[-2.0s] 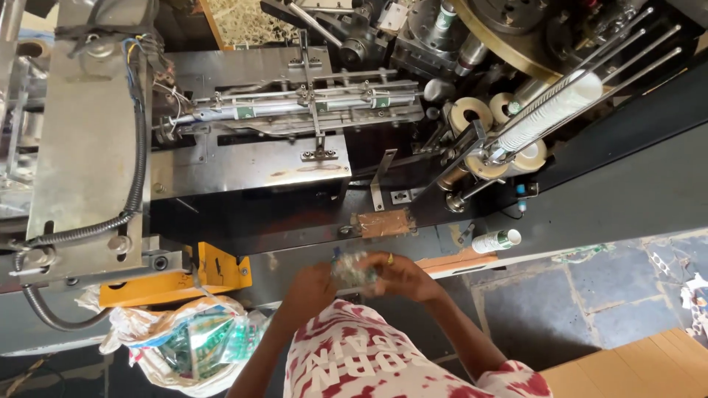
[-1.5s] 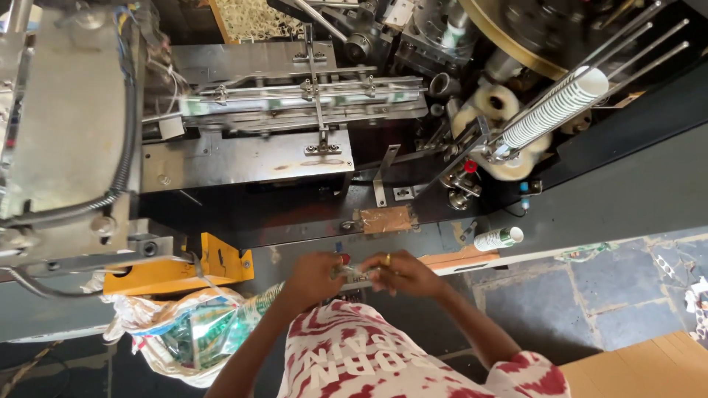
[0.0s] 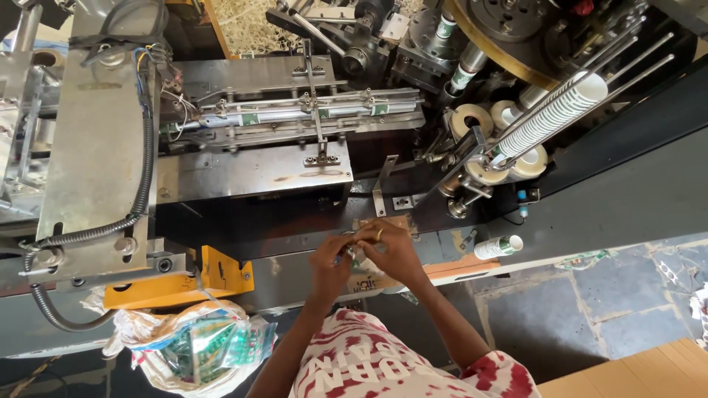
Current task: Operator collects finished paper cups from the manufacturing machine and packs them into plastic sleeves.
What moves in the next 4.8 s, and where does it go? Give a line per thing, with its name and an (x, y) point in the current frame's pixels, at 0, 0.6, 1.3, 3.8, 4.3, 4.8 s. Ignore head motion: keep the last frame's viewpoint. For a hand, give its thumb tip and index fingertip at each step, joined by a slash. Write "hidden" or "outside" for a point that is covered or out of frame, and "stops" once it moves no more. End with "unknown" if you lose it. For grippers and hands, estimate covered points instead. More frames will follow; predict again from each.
sleeved stack of paper cups: (361, 259) (369, 229) (363, 277) hidden hidden hidden
clear plastic sleeve with green print: hidden hidden hidden (308, 303) (288, 301) (271, 309)
left hand: (350, 250)/(352, 237) (346, 253)/(345, 247) (360, 261)/(358, 265) (268, 330)/(267, 329) unknown
right hand: (359, 244)/(356, 236) (352, 253)/(352, 248) (370, 266)/(367, 262) (347, 278)/(355, 292) (342, 286)/(333, 276) (307, 307)/(303, 301)

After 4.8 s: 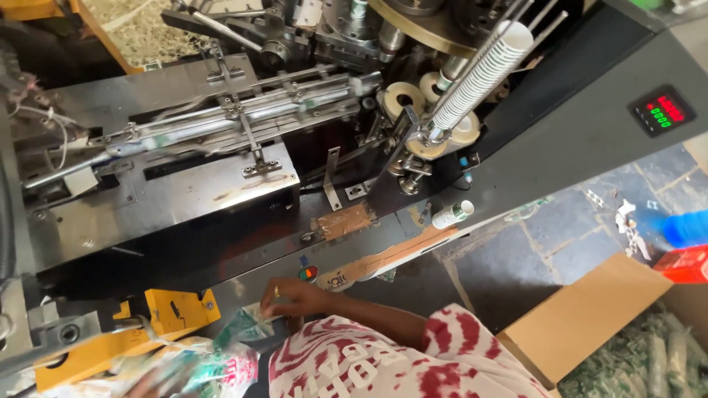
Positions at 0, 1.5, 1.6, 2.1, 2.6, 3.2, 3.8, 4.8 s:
tall stack of paper cups: (479, 77) (479, 77) (492, 68) (516, 48) (561, 16) (353, 244) (325, 255) (280, 292)
clear plastic sleeve with green print: (234, 334) (345, 259) (341, 269) (344, 264) (303, 279) (308, 265) (314, 271) (344, 232)
right hand: (273, 321)/(268, 315) (453, 125)/(505, 97) (448, 113)/(490, 69) (476, 91)/(504, 43) (546, 95)/(568, 54) (319, 267)/(317, 236) (339, 270)/(333, 239) (372, 218)/(378, 218)

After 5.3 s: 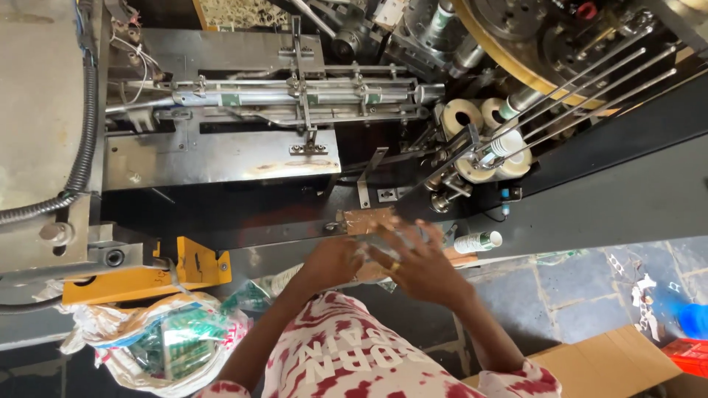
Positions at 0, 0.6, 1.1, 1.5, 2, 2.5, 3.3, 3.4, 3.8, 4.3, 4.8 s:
tall stack of paper cups: (283, 282) (361, 300) (428, 315) (365, 248) (375, 234) (340, 252) (361, 266) (371, 276) (426, 242) outside hidden
clear plastic sleeve with green print: (290, 279) (369, 236) (428, 316) (365, 248) (376, 234) (336, 250) (363, 264) (376, 267) (426, 242) outside hidden
left hand: (364, 257)/(363, 250) (360, 246)/(356, 239) (371, 243)/(378, 240) (358, 244)/(360, 229) (335, 232)/(337, 228) (331, 252)/(331, 249) (351, 251)/(358, 249) (372, 263)/(373, 265) (383, 253)/(394, 247) (232, 303)/(227, 295) (300, 277)/(296, 273)
right hand: (386, 262)/(367, 246) (380, 238)/(381, 236) (378, 240)/(373, 247) (366, 238)/(364, 233) (337, 248)/(340, 230) (340, 242)/(344, 235) (369, 238)/(374, 245) (408, 220)/(420, 231) (445, 288)/(459, 262) (420, 313)/(420, 305) (306, 292)/(299, 272)

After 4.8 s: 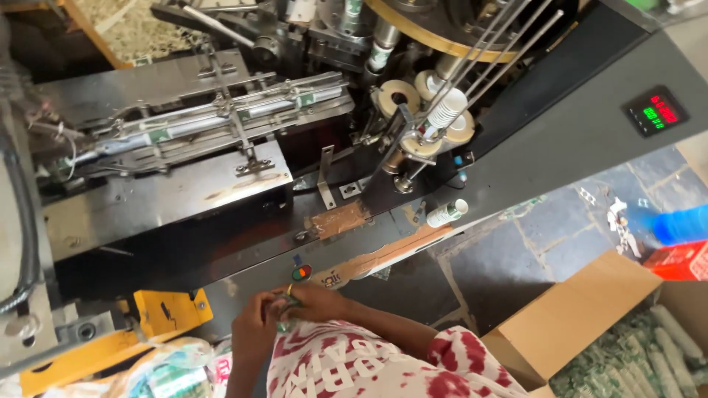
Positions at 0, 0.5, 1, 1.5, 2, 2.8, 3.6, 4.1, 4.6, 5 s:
clear plastic sleeve with green print: (283, 322) (248, 333) (169, 379) (179, 394) (162, 395) (330, 275) (362, 253) (332, 280) (330, 267) (401, 233)
left hand: (275, 303)/(271, 299) (232, 353)/(222, 362) (199, 378)/(199, 377) unknown
right hand: (286, 315)/(275, 298) (266, 285)/(266, 275) outside/(196, 373) (216, 388)/(197, 377) outside/(167, 389) (348, 234)/(351, 231) (387, 222)/(392, 219) (335, 257)/(334, 248) (347, 224)/(346, 219) (459, 179)/(461, 182)

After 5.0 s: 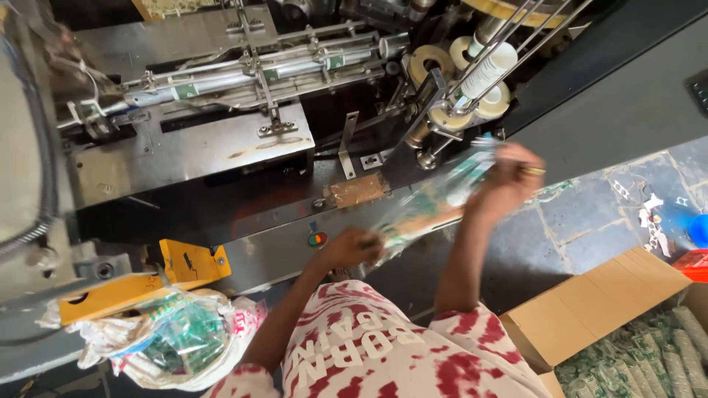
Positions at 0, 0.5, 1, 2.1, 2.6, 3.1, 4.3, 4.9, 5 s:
clear plastic sleeve with green print: (431, 203) (367, 215) (351, 220) (341, 249) (361, 243) (330, 254) (297, 253) (306, 260) (306, 259)
short stack of paper cups: (487, 72) (487, 72) (487, 72) (487, 72) (488, 62) hidden (289, 229) stops
left hand: (381, 251)/(381, 249) (306, 223)/(305, 234) (340, 240)/(344, 233) (342, 277)/(349, 264) (349, 268)/(348, 260) (294, 265)/(298, 259) (295, 242)/(276, 225) (302, 243)/(282, 226) (302, 243)/(281, 226)
right hand: (502, 152)/(504, 155) (413, 209)/(415, 203) (357, 219)/(363, 218) (495, 71)/(557, 33) (460, 90)/(484, 55) outside (304, 241)/(302, 224) (468, 97)/(496, 64) (466, 97)/(492, 72)

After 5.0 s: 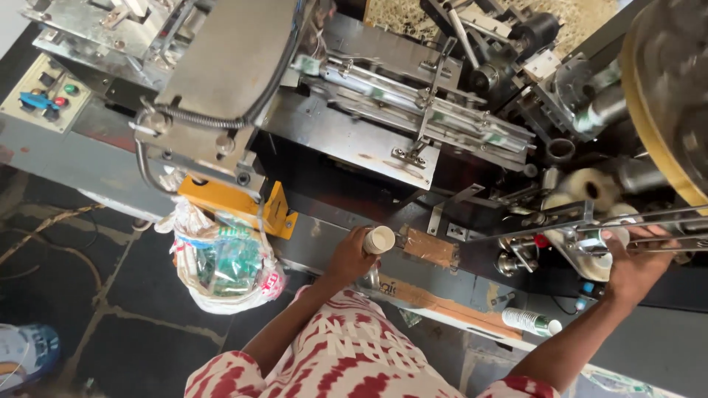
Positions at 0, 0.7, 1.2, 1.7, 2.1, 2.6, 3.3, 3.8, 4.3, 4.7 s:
clear plastic sleeve with green print: (372, 271) (368, 277) (376, 275) (376, 276) (377, 275) (382, 279) (382, 282) hidden hidden hidden
short stack of paper cups: (379, 241) (381, 245) (388, 240) (389, 245) (387, 246) (392, 253) (390, 251) (393, 247) (396, 242) (398, 239)
left hand: (377, 256)/(371, 231) (380, 261)/(376, 237) (385, 255)/(383, 229) (387, 260)/(386, 233) (387, 264)/(385, 238) (392, 271)/(391, 246) (389, 267)/(391, 242) unknown
right hand: (604, 234)/(647, 229) (597, 211)/(636, 207) (599, 230)/(639, 226) (595, 228)/(638, 224) (598, 212)/(639, 209) (598, 208)/(641, 203) (604, 208)/(651, 204) (624, 190)/(657, 184) (610, 197)/(654, 196) (618, 199)/(650, 196)

